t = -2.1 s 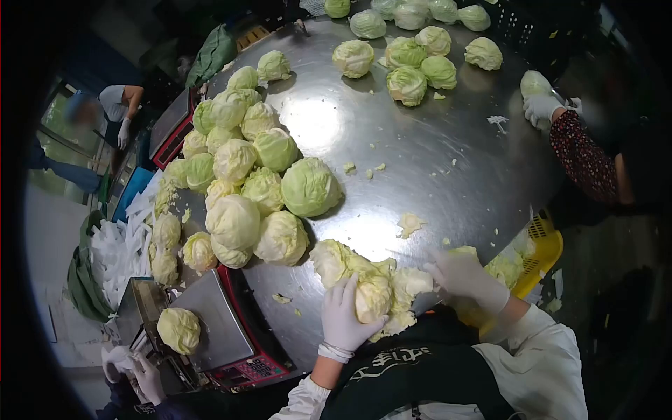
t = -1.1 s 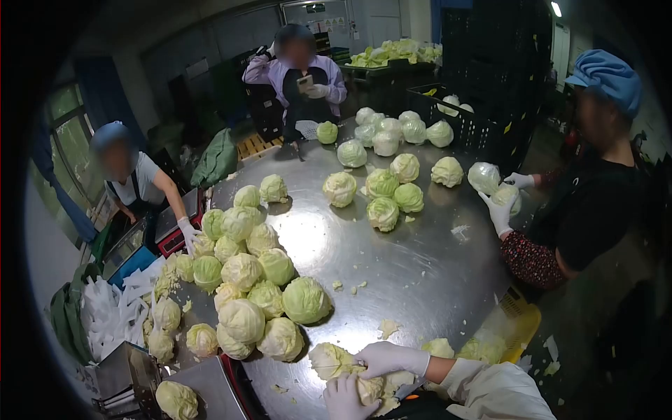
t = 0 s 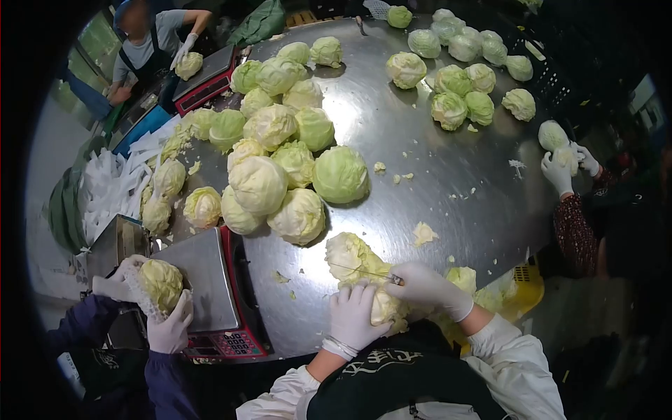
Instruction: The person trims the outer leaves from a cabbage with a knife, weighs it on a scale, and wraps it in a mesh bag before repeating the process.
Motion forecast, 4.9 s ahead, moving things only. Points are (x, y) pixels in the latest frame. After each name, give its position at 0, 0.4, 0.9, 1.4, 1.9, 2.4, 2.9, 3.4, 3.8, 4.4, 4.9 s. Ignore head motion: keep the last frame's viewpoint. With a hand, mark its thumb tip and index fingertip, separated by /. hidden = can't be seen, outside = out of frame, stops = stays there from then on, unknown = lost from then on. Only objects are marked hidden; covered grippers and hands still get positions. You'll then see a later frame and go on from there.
knife with wooden handle: (376, 275) (390, 253) (384, 271) (356, 269) (439, 274) (517, 290) (467, 266) (472, 261) (484, 261) (376, 275) (405, 268)
pale yellow cabbage: (382, 304) (384, 299) (371, 316) (320, 328) (301, 320) (186, 205) (208, 176) (239, 165) stops
green cabbage: (448, 110) (448, 110) (448, 110) (448, 110) (448, 110) (448, 110) (448, 110) (448, 110) (451, 128) (351, 307) (382, 281)
bunch of pale cabbage leaves: (354, 259) (354, 259) (356, 268) (361, 297) (412, 290) (474, 319) (498, 309) hidden hidden hidden hidden
left hand: (387, 322)/(376, 286) (386, 321)/(375, 286) (379, 334)/(363, 302) (326, 354)/(302, 324) (280, 324)/(295, 306) (181, 200)/(181, 195) (222, 160)/(197, 143) (449, 121)/(428, 88) (462, 133)/(441, 114) (344, 314)/(347, 309) (392, 297)/(370, 260)
right hand: (386, 288)/(395, 283) (403, 273)/(410, 276) (376, 287)/(377, 255) (371, 282)/(375, 276) (435, 275)/(438, 273) (513, 291)/(520, 279) (467, 289)/(471, 279) (469, 282)/(469, 281) (479, 280)/(476, 279) (385, 303)/(381, 288) (416, 294)/(418, 269)

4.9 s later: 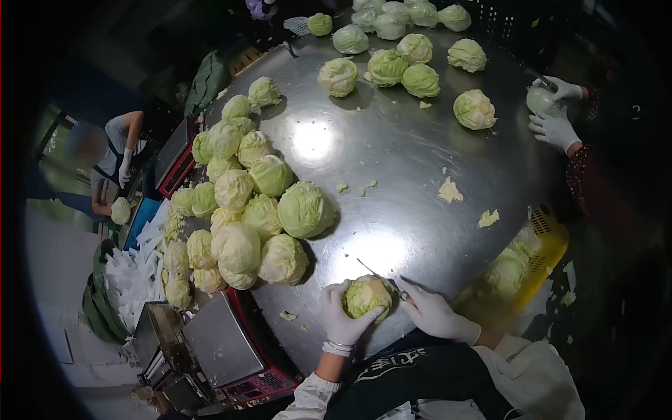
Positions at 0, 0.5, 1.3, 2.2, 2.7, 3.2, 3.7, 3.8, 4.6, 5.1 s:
knife with wooden handle: (384, 280) (387, 285) (380, 301) (386, 269) (406, 233) (371, 303) (366, 283) (369, 283) (371, 287) (382, 289)
green cabbage: (368, 298) (377, 294) (369, 319) (370, 330) (384, 327) (373, 307) (375, 310) (379, 309) (344, 329) (237, 267)
broad green cabbage leaf: hidden hidden hidden (378, 295) (380, 247) (377, 234) stops
left hand: (381, 312)/(348, 284) (388, 297)/(356, 280) (377, 328)/(346, 311) (374, 350)/(351, 318) (385, 352)/(373, 327) (374, 314)/(352, 303) (389, 326)/(365, 304) (394, 326)/(368, 300) (306, 325)/(337, 308) (239, 272)/(217, 262)
right hand: (403, 303)/(398, 277) (416, 311)/(402, 288) (401, 322)/(397, 293) (403, 282)/(394, 276) (411, 241)/(407, 230) (394, 312)/(385, 288) (376, 318)/(383, 284) (383, 313)/(390, 295) (373, 311)/(371, 288) (380, 314)/(386, 301)

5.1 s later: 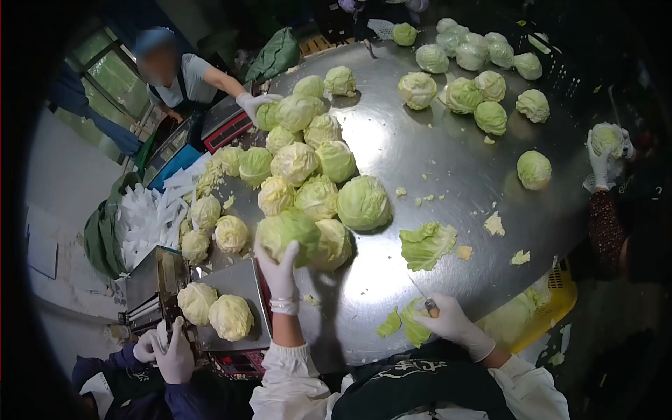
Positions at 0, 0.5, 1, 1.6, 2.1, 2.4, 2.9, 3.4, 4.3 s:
knife with wooden handle: (423, 295) (428, 218) (501, 275) (531, 234) (538, 175) (515, 221) (427, 276) (400, 302) (405, 291)
green cabbage: (288, 237) (290, 220) stops
light green cabbage: (533, 170) (533, 170) (533, 170) (533, 170) (526, 178) (474, 215) (389, 301) (385, 312) (391, 308)
broad green cabbage leaf: (427, 246) (423, 247) (470, 276) (479, 256) hidden hidden hidden hidden hidden
green cabbage leaf piece: (416, 323) (416, 323) (492, 326) hidden hidden hidden hidden hidden hidden
left hand: (294, 242)/(267, 227) (408, 305)/(391, 261) (473, 341)/(491, 314) (479, 244)/(469, 210) (456, 280)/(459, 263) (473, 256)/(460, 198) (399, 313)/(371, 277) (386, 304)/(372, 294) (392, 298)/(388, 293)
right hand: (415, 317)/(423, 307) (444, 240)/(443, 223) (507, 299)/(500, 290) (533, 256)/(535, 244) (535, 183)/(533, 168) (513, 231)/(514, 214) (422, 308)/(418, 287) (422, 324)/(419, 303) (417, 300)/(408, 282)

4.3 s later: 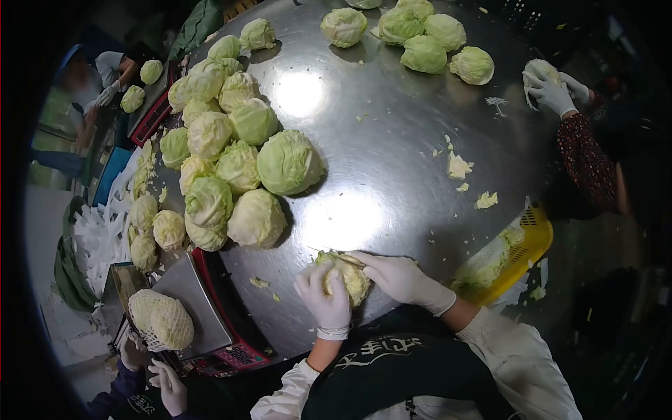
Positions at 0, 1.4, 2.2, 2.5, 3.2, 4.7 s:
knife with wooden handle: (352, 260) (442, 188) (424, 219) (361, 277) (330, 272) (337, 262)
light green cabbage: (342, 279) (322, 301) (319, 298) (342, 296) (336, 278) (322, 306)
left hand: (337, 273)/(331, 266) (309, 309)/(296, 292) (285, 304)/(308, 279) (345, 308)/(331, 269) (353, 288)/(314, 269) (329, 318)/(276, 296)
right hand: (367, 269)/(354, 249) (442, 201)/(449, 182) (418, 235)/(420, 223) (365, 292)/(356, 270) (359, 281)/(347, 256) (350, 270)/(341, 281)

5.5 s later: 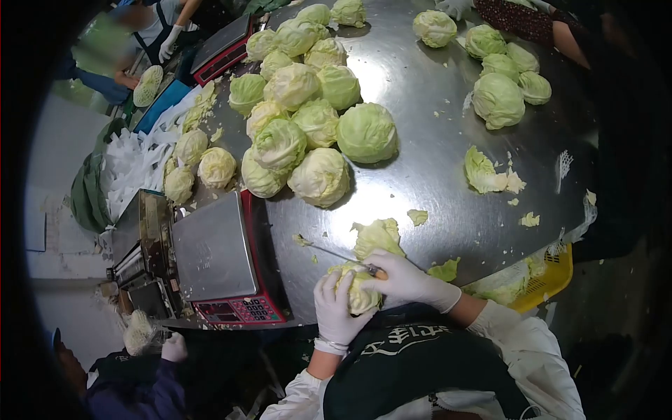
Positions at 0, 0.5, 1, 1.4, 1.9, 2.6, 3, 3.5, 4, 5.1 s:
knife with wooden handle: (346, 259) (360, 265) (411, 247) (417, 219) (448, 220) (448, 201) (441, 227) (451, 227) (440, 171) (553, 238)
light green cabbage: (354, 289) (352, 277) (363, 281) (364, 280) (327, 278) (356, 280) (248, 200) (216, 156) (243, 122) (243, 122)
large pale green cabbage: (499, 100) (499, 100) (499, 100) (499, 100) (499, 100) (499, 100) (499, 100) (499, 100) (499, 100) (472, 142)
bunch of light green cabbage leaves: (378, 238) (378, 238) (378, 238) (411, 248) (422, 249) (421, 248) (421, 248) (421, 248) (438, 232) hidden
left hand: (372, 308)/(350, 271) (368, 292)/(328, 266) (369, 296)/(341, 263) (367, 296)/(340, 257) (311, 278)/(312, 258) (321, 264)/(359, 255) (219, 203)/(236, 184) (219, 138)/(208, 137) (435, 267)/(426, 211) (492, 138)/(472, 121)
right hand: (363, 287)/(360, 265) (377, 300)/(376, 264) (402, 265)/(401, 244) (421, 240)/(424, 231) (453, 230)/(457, 222) (442, 236)/(448, 214) (445, 255)/(453, 225) (458, 248)/(460, 227) (449, 198)/(448, 182) (544, 243)/(545, 231)

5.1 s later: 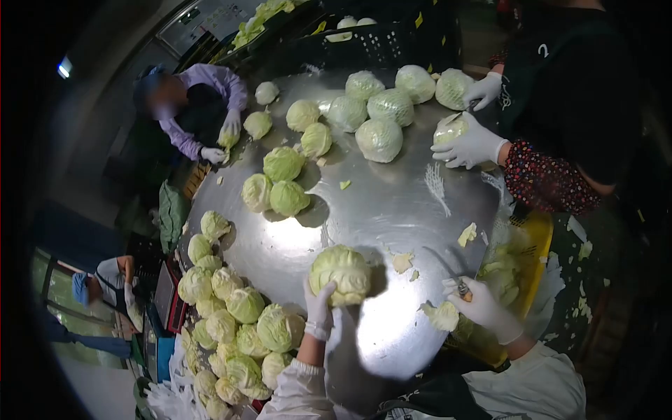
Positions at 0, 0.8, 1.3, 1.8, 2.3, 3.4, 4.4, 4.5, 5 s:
knife with wooden handle: (458, 281) (351, 381) (343, 387) (370, 309) (349, 380) (391, 334) (345, 404) (346, 406) (324, 382)
large pale green cabbage: (340, 275) (351, 392) (354, 389) (355, 403) (357, 400) (348, 404) (353, 400) stops
light green cabbage leaf: hidden hidden hidden hidden hidden (370, 361) (364, 338) stops
left hand: (331, 282)/(322, 268) (357, 399)/(320, 390) (365, 395)/(330, 390) outside/(324, 402) (365, 415)/(326, 403) (364, 414)/(324, 406) (367, 409)/(320, 405) (367, 409)/(320, 404) (372, 406)/(322, 401)
right hand: (449, 298)/(446, 283) (370, 390)/(363, 369) (366, 386)/(349, 372) (372, 321)/(371, 313) (368, 395)/(357, 379) (380, 343)/(385, 342) (368, 406)/(348, 392) (370, 405)/(349, 393) (345, 387)/(331, 374)

